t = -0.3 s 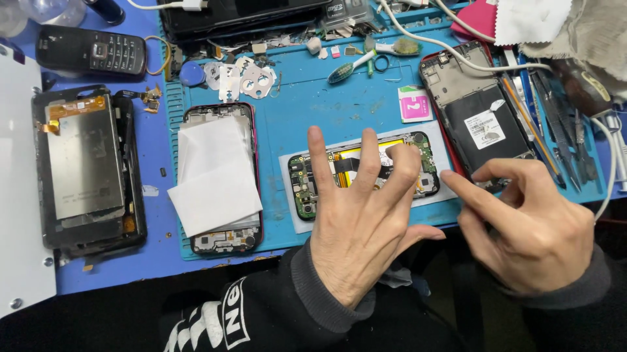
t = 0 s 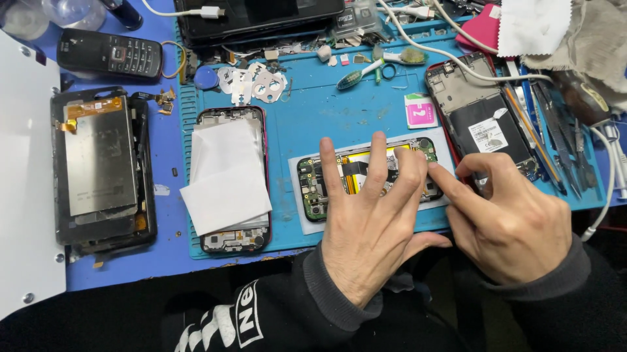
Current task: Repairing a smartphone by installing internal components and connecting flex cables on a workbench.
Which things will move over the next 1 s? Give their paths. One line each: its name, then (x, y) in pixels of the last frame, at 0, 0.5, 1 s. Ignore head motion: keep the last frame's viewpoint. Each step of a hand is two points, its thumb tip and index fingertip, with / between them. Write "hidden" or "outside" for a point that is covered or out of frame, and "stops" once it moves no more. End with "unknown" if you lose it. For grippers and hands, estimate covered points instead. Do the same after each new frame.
left hand: (442, 244)/(413, 151) (404, 227)/(420, 156) (423, 268)/(427, 178)
right hand: (451, 201)/(432, 166) (425, 283)/(407, 265) (401, 284)/(391, 259)

